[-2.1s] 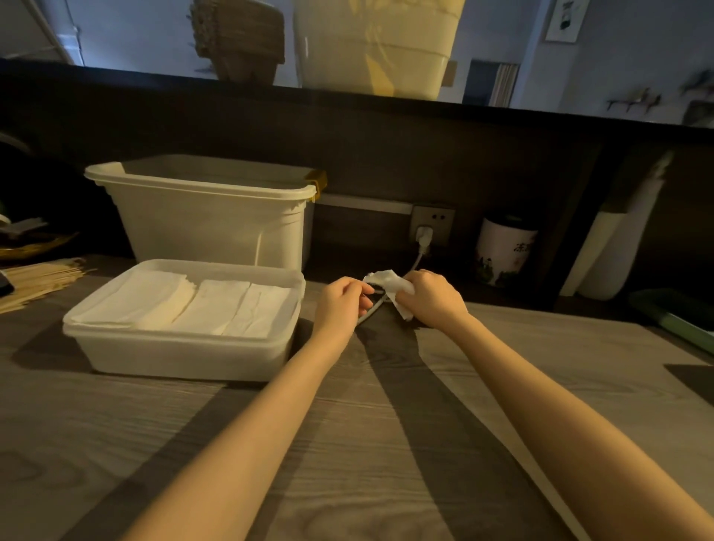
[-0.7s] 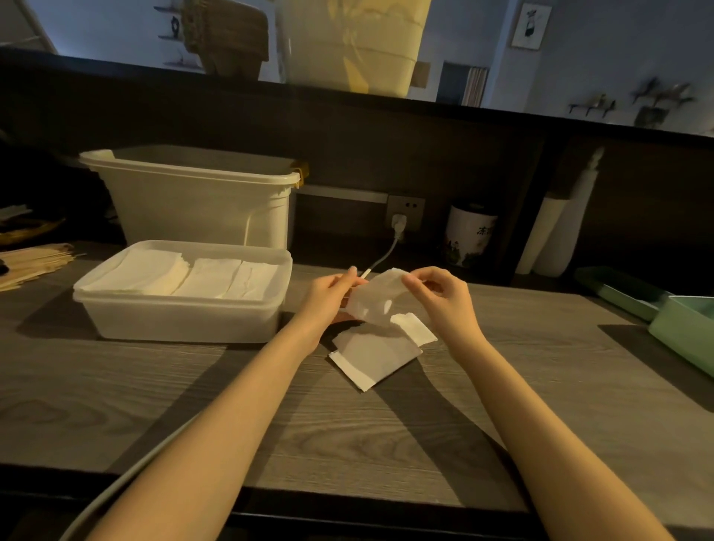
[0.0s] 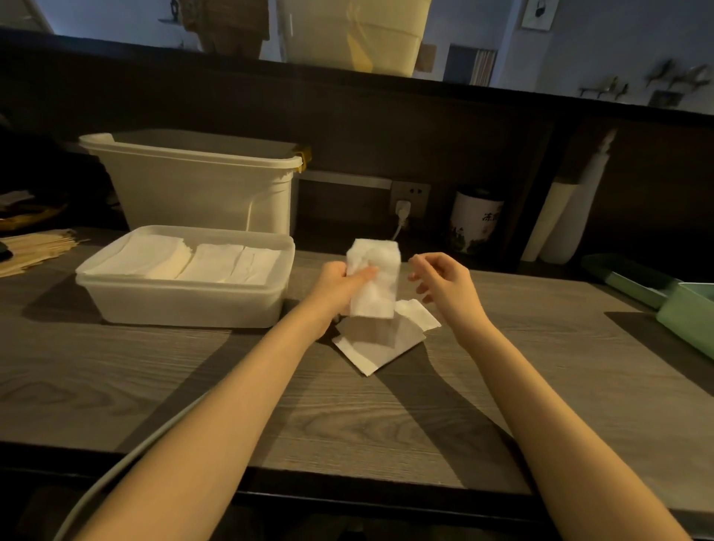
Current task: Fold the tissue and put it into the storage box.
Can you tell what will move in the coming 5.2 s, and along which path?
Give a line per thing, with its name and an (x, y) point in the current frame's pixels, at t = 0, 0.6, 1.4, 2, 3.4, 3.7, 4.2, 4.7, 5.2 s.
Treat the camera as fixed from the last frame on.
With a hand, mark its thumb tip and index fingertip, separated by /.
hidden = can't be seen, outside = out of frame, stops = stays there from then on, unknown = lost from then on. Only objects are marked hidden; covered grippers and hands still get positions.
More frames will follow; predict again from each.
crumpled white tissue: (374, 278) (346, 271) (377, 309) hidden hidden hidden hidden hidden hidden
folded white tissue: (382, 337) (378, 339) (409, 303) (380, 279) (369, 300) (376, 291) (368, 305) hidden hidden
folded white tissue: hidden hidden (368, 350) (368, 350) (408, 301) (424, 280) (400, 305) stops
left hand: (376, 264)/(373, 269) (341, 253)/(333, 254) (393, 278)/(399, 285) (376, 264)/(376, 259) (374, 268)/(386, 274) (367, 264)/(377, 272) (379, 267)/(398, 271) (383, 273)/(395, 275) (379, 266)/(393, 272)
right hand: (413, 257)/(409, 259) (391, 315)/(400, 315) (410, 258)/(416, 251) (422, 255)/(418, 251) (408, 261)/(407, 265) (430, 242)/(416, 246) (403, 262)/(402, 265) (408, 263)/(415, 251) (409, 262)/(415, 265)

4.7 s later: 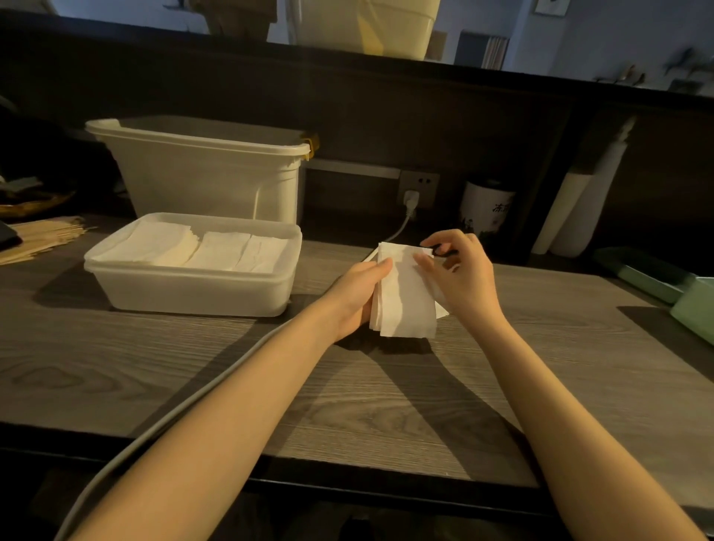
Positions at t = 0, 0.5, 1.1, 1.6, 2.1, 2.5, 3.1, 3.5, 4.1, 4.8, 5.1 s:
folded white tissue: (407, 291) (407, 290) (391, 275) (371, 257) (361, 260) (357, 265) hidden hidden hidden hidden hidden
folded white tissue: (400, 325) (400, 325) (400, 325) (400, 325) (398, 309) (421, 273) (407, 289) (410, 293) (410, 298) (414, 303) (386, 275)
left hand: (392, 260)/(403, 263) (388, 253)/(402, 260) (375, 253)/(381, 253) (371, 254)/(365, 243) (354, 249)/(350, 240) (347, 246)/(346, 245) (380, 250)/(398, 255) (387, 266)/(398, 262) (391, 265)/(404, 261) (409, 279)/(402, 276) (376, 259)/(375, 259)
right hand: (417, 251)/(425, 239) (419, 249)/(424, 253) (403, 259)/(411, 262) (416, 257)/(413, 263) (401, 311)/(433, 305) (432, 251)/(429, 252) (416, 257)/(423, 256) (418, 253)/(427, 243) (415, 256)/(421, 257) (420, 257)/(425, 269) (394, 269)/(401, 278)

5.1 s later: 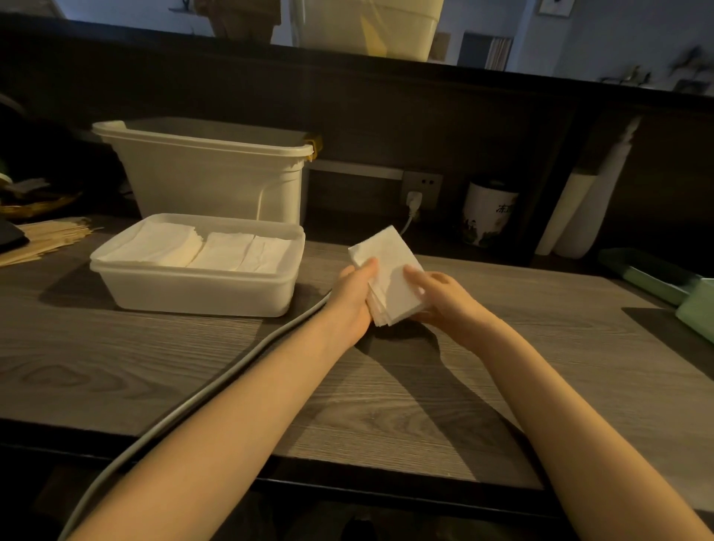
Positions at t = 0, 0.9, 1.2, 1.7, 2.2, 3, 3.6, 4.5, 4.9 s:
folded white tissue: (389, 276) (401, 280) (409, 279) (409, 276) (380, 235) (222, 241) (274, 255) hidden hidden
translucent plastic storage box of tissues: (200, 265) (200, 265) (200, 265) (200, 265) (200, 265) (200, 265) (203, 269) (208, 200) (237, 137)
left hand: (379, 260)/(378, 260) (396, 289)/(388, 252) (400, 282)/(394, 270) (399, 259)/(400, 258) (377, 209)/(365, 207) (135, 191)/(151, 195) (129, 212)/(113, 197) (91, 170)/(92, 164) (130, 104)/(136, 102)
right hand: (397, 270)/(404, 279) (400, 289)/(415, 249) (414, 270)/(432, 244) (414, 251)/(405, 262) (374, 216)/(381, 211) (219, 242)/(238, 234) (285, 221)/(308, 213) (325, 161)/(334, 149) (351, 109)/(361, 94)

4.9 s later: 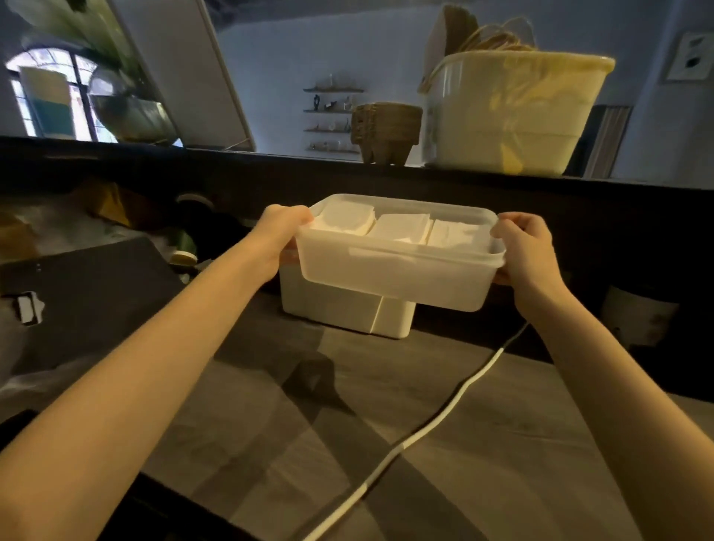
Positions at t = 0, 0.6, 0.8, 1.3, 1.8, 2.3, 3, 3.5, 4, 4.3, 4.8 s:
translucent plastic storage box of tissues: (397, 252) (412, 139) (401, 103) (297, 43) (288, 89) (315, 142) (316, 138) (321, 143) (325, 145) (316, 149) (316, 149)
stack of brown pulp cup carriers: (386, 133) (386, 133) (386, 133) (386, 133) (386, 133) (386, 133) (375, 125) (379, 118) (376, 112) (384, 86) (384, 86)
yellow plastic bin of paper bags: (513, 114) (513, 114) (513, 114) (513, 114) (513, 114) (513, 114) (513, 114) (513, 114) (513, 114) (513, 114) (498, 121)
left hand: (312, 220)/(314, 216) (325, 105)/(328, 111) (313, 56)/(314, 71) (218, 17)/(231, 23) (260, 69)/(253, 88) (293, 110)/(282, 128) (315, 113)/(317, 119) (334, 109)/(334, 116) (335, 107)/(337, 114) (345, 68)/(348, 85) (436, 49)/(443, 63)
right hand: (495, 223)/(504, 207) (520, 85)/(525, 79) (509, 34)/(512, 35) (377, 2)/(380, 20) (292, 66)/(308, 81) (326, 117)/(329, 133) (361, 99)/(382, 119) (381, 101)/(383, 101) (377, 105)/(381, 98) (393, 34)/(394, 45) (585, 1)/(575, 18)

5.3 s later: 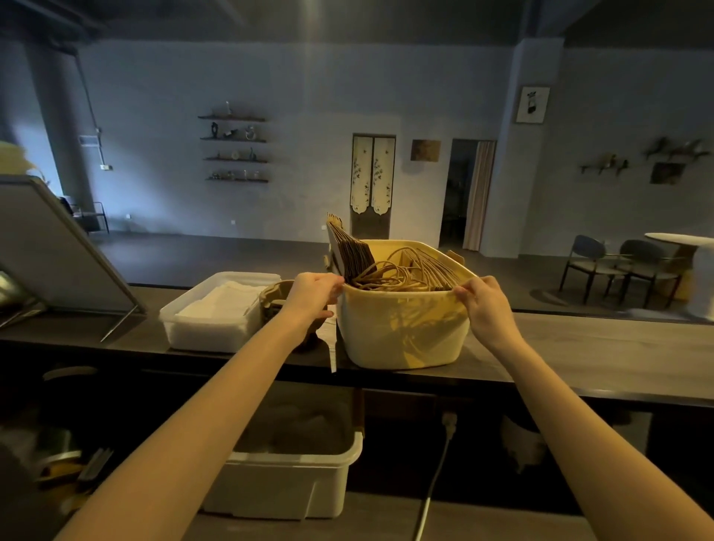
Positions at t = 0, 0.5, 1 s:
yellow plastic bin of paper bags: (403, 307) (390, 312) (388, 309)
left hand: (338, 275)/(341, 276) (315, 274)/(318, 274) (314, 272)/(315, 273)
right hand: (457, 287)/(454, 288) (433, 295)/(436, 295) (427, 286)/(433, 286)

